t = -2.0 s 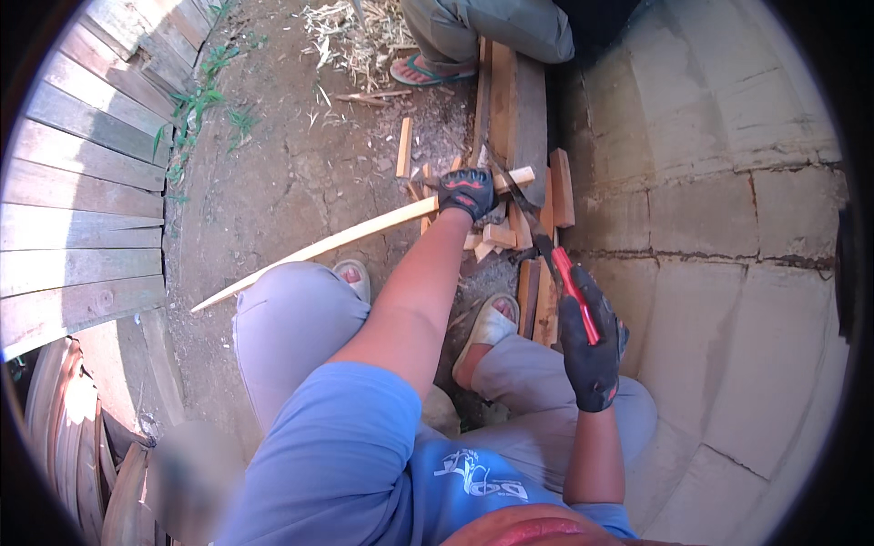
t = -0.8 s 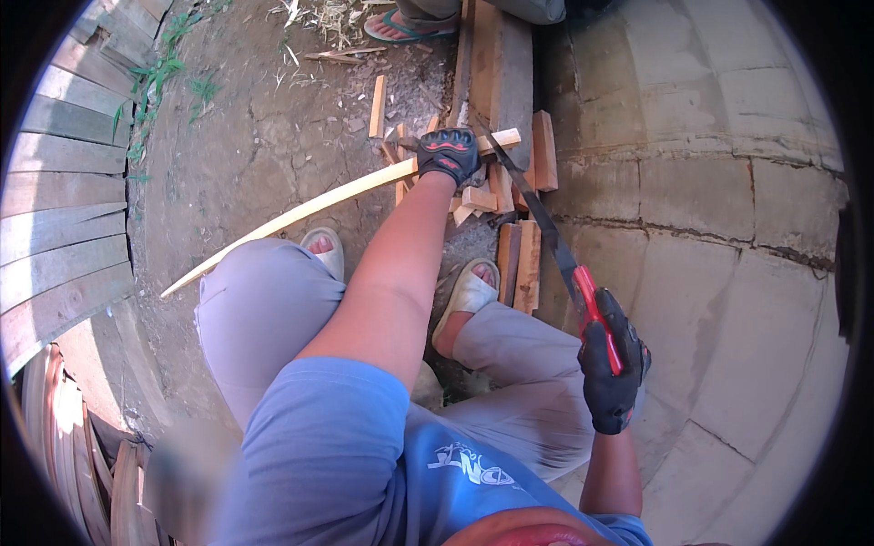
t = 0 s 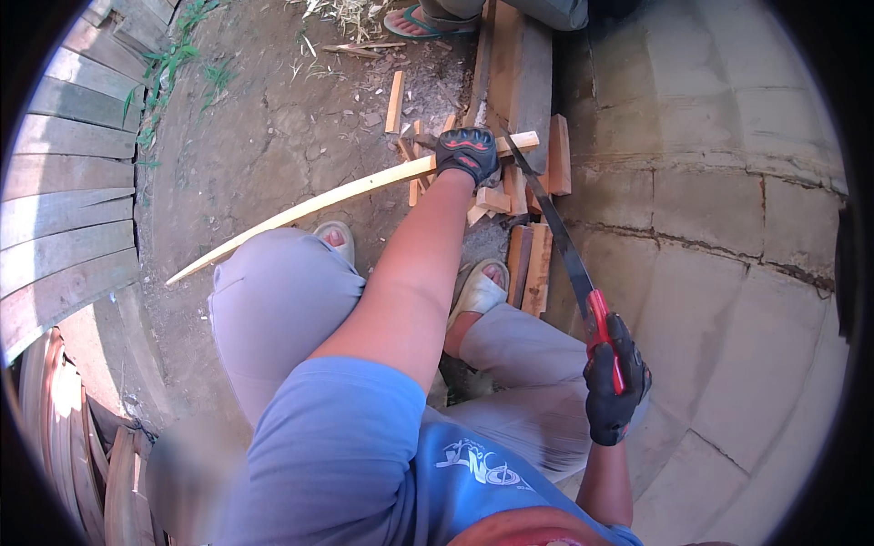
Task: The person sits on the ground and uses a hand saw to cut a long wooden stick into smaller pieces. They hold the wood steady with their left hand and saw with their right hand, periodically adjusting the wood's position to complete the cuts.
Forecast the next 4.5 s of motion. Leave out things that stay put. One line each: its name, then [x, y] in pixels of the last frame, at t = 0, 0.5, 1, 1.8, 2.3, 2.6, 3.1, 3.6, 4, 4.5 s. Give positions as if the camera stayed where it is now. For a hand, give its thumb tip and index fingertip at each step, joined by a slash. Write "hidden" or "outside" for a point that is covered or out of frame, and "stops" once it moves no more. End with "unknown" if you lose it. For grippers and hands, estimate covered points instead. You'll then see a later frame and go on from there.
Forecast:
hand saw with red handle: [571, 262] [502, 118] [544, 204] [560, 235] [509, 139] [568, 252] [516, 147] [550, 217] [522, 156] [555, 219]
left hand: [491, 155]/[481, 145] [489, 154]/[481, 148] [483, 153]/[476, 146] [489, 159]/[477, 145] [491, 160]/[477, 144] [489, 157]/[476, 146] [485, 153]/[478, 149] [481, 152]/[473, 145] [487, 155]/[478, 148] [473, 150]/[463, 141]
right hand: [602, 343]/[609, 317] [527, 162]/[529, 139] [584, 275]/[586, 247] [592, 311]/[597, 285] [533, 197]/[537, 171] [593, 328]/[597, 302] [547, 192]/[547, 169] [582, 290]/[586, 261] [547, 212]/[548, 188] [564, 281]/[570, 251]

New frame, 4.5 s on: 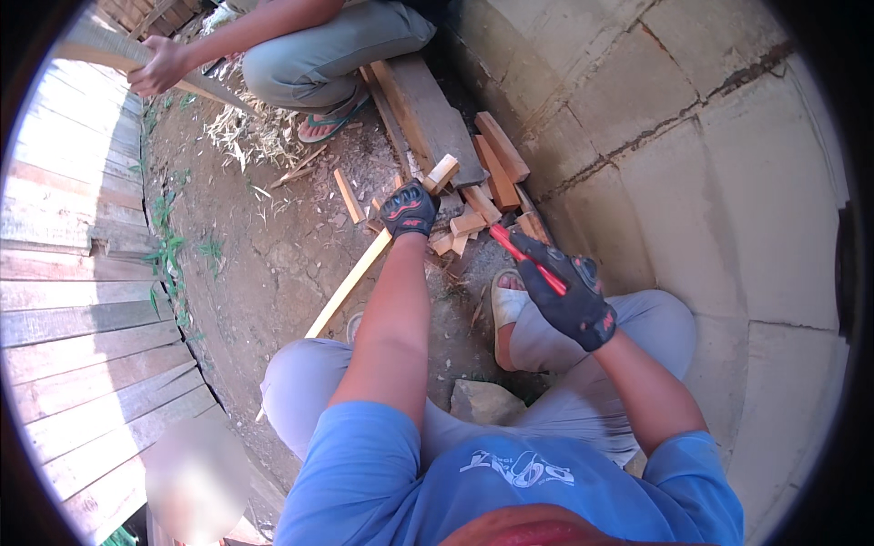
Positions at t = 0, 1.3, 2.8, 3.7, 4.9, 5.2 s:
hand saw with red handle: [488, 224] [492, 261] [512, 238] [487, 221] [440, 198] [412, 173]
left hand: [428, 195]/[416, 194] [434, 216]/[418, 212] [442, 197]/[436, 193] [441, 197]/[438, 195] [449, 199]/[435, 193] [448, 197]/[440, 193]
right hand: [527, 269]/[518, 241] [467, 281]/[458, 263] [573, 281]/[567, 247] [548, 259]/[540, 231] [485, 217]/[478, 194] [440, 185]/[436, 164]

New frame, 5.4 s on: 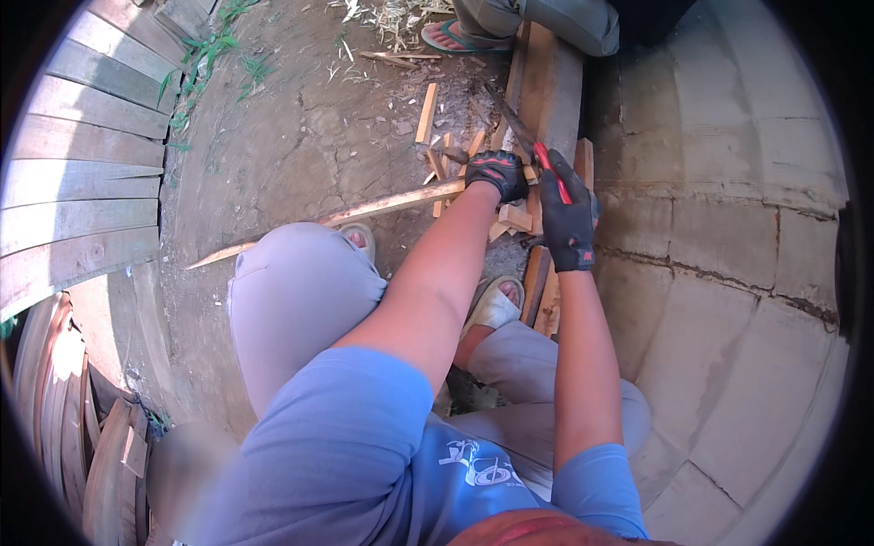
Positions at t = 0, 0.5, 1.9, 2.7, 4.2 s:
hand saw with red handle: [529, 141] [540, 155] [577, 282] [566, 224] [550, 167]
right hand: [548, 172]/[554, 155] [570, 196]/[575, 175] [580, 356]/[590, 328] [579, 286]/[586, 256] [575, 210]/[578, 185]

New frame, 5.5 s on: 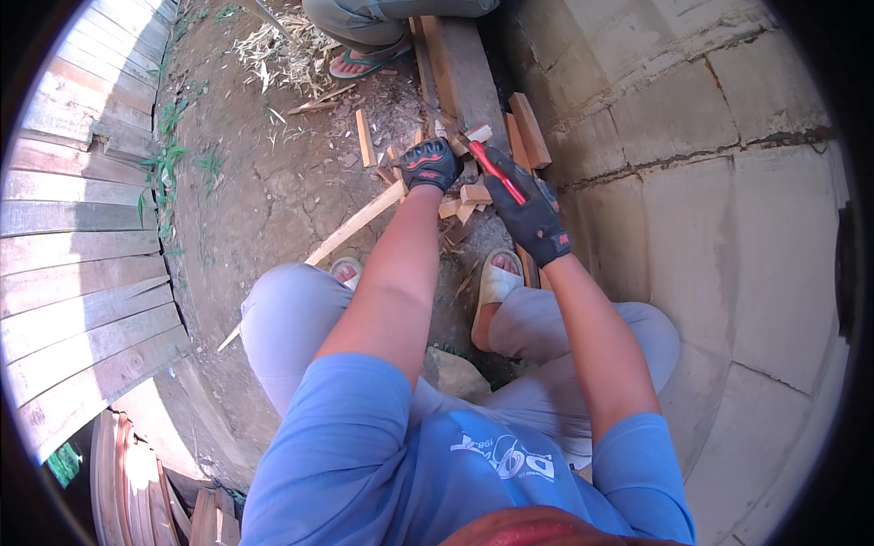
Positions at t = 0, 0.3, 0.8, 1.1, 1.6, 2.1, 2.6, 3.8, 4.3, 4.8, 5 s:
hand saw with red handle: [468, 143] [466, 148] [459, 133] [456, 135] [519, 208] [441, 126] [457, 133] [455, 141] [456, 131] [484, 170] [445, 121]
long pointed wooden stick: [352, 227] [351, 231] [354, 228] [359, 229] [359, 234] [356, 236] [357, 229] [357, 235] [364, 237] stops
left hand: [459, 157]/[440, 151] [461, 159]/[444, 153] [457, 158]/[448, 156] [452, 160]/[449, 160] [467, 162]/[452, 154] [465, 162]/[457, 159] [463, 161]/[454, 153] [466, 162]/[453, 150] [465, 162]/[455, 154] [462, 164]/[451, 155] [470, 159]/[463, 153]
right hand: [489, 184]/[493, 154] [492, 190]/[495, 161] [491, 162]/[490, 139] [483, 160]/[484, 139] [567, 267]/[567, 234] [466, 157]/[466, 136] [490, 164]/[488, 138] [493, 164]/[490, 141] [491, 164]/[489, 141] [538, 215]/[536, 188] [467, 141]/[465, 121]

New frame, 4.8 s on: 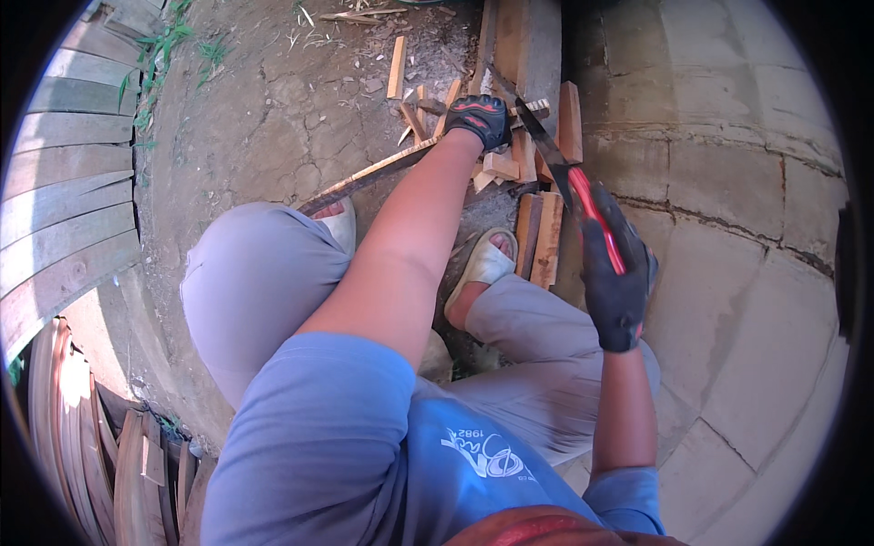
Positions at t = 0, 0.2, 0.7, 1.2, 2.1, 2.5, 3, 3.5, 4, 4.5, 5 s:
hand saw with red handle: [552, 154] [521, 84] [581, 220] [515, 82] [541, 125] [521, 88] [589, 223] [522, 83] [524, 100] stops
right hand: [592, 225]/[597, 196] [537, 115]/[540, 93] [611, 299]/[623, 265] [532, 113]/[537, 94] [576, 184]/[579, 155] [532, 131]/[538, 105] [614, 310]/[623, 275] [535, 120]/[540, 99] [548, 152]/[556, 127] [555, 160]/[561, 136] [542, 156]/[546, 128]

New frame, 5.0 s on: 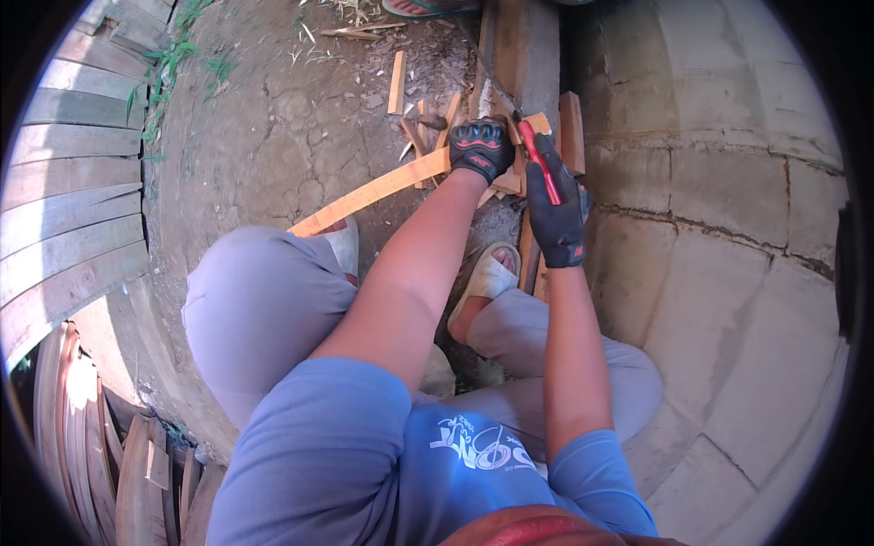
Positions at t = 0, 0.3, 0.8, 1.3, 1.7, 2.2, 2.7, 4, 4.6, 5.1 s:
hand saw with red handle: [516, 116] [531, 141] [571, 205] [503, 95] [590, 259] [503, 96] [590, 255] [546, 169] [505, 97] [576, 221]
right hand: [534, 167]/[538, 139] [557, 199]/[559, 169] [608, 277]/[612, 245] [532, 135]/[533, 112] [623, 344]/[631, 307] [518, 131]/[521, 109] [616, 346]/[626, 311] [581, 236]/[583, 202] [522, 137]/[526, 111] [613, 306]/[618, 266]

